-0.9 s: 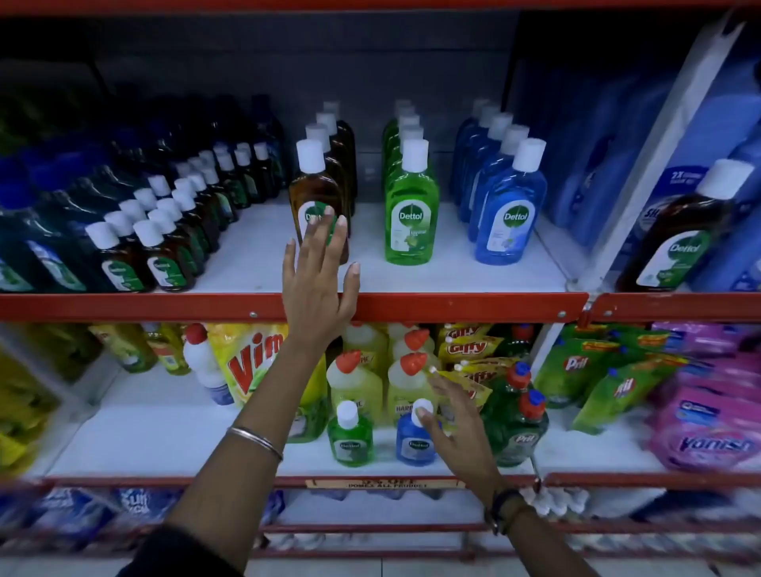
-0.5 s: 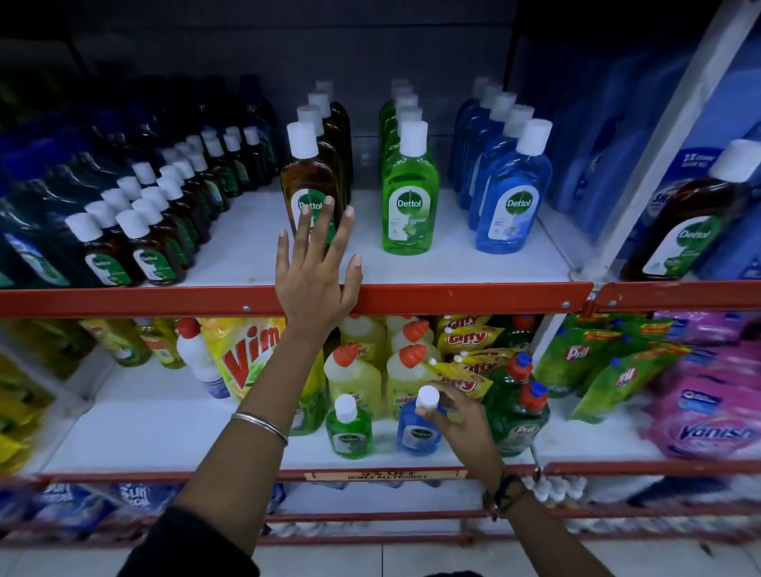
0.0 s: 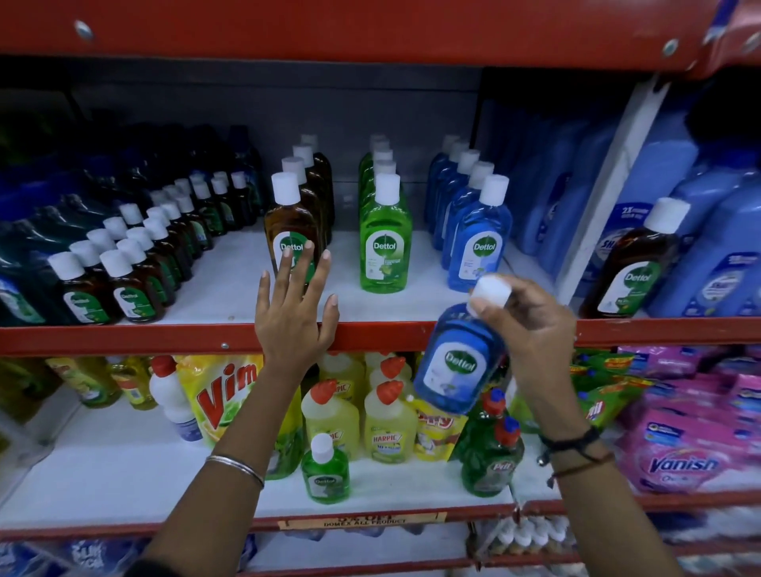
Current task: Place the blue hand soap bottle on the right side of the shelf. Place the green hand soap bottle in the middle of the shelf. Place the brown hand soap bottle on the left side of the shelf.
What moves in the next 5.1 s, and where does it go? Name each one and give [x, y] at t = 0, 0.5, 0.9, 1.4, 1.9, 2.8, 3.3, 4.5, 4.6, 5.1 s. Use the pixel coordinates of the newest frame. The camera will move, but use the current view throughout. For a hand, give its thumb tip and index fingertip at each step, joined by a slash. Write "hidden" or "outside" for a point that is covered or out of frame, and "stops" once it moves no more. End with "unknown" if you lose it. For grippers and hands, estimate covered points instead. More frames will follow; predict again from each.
blue Dettol bottle: [461, 351] [497, 262] [487, 269] stops
green Dettol bottle: [325, 472] [325, 472] [325, 472] [325, 472] [321, 473] [396, 259] [383, 267] stops
brown Dettol bottle: [634, 269] [634, 269] [634, 269] [634, 269] [634, 269] [634, 269] [634, 269] [637, 271] [641, 267] [445, 281]
left hand: [329, 290]/[319, 249] [327, 289]/[318, 250] [327, 290]/[318, 250] [300, 292]/[292, 250] [300, 292]/[293, 251] [300, 294]/[294, 253] [300, 294]/[295, 253] [299, 297]/[286, 260] [300, 297]/[287, 261] [248, 298]/[237, 261]
right hand: [473, 302]/[485, 280] [512, 195]/[520, 181] [495, 212]/[502, 197] [396, 376]/[400, 343] [311, 465]/[317, 438] [400, 188]/[416, 170] [376, 213]/[391, 196] [656, 233]/[676, 214] [664, 225]/[698, 208] [443, 201]/[477, 181]

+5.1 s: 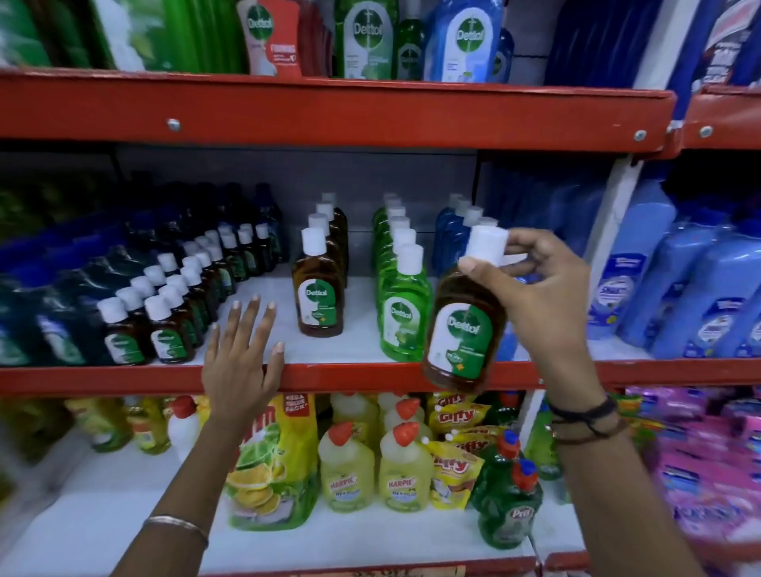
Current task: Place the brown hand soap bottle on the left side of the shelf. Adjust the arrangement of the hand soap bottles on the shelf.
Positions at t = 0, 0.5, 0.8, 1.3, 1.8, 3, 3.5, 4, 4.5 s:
brown Dettol bottle: [466, 324] [314, 309] stops
left hand: [277, 339]/[268, 305] [272, 338]/[268, 304] [274, 339]/[271, 306] [278, 302]/[291, 276] [267, 310]/[282, 280] [377, 297]/[391, 273] [479, 291]/[478, 276] [487, 290]/[490, 277] [488, 295]/[495, 280]
right hand: [464, 255]/[493, 238] [297, 263]/[321, 247] [302, 268]/[321, 252] [354, 308]/[338, 293] [358, 309]/[343, 296] [477, 302]/[433, 288] unknown

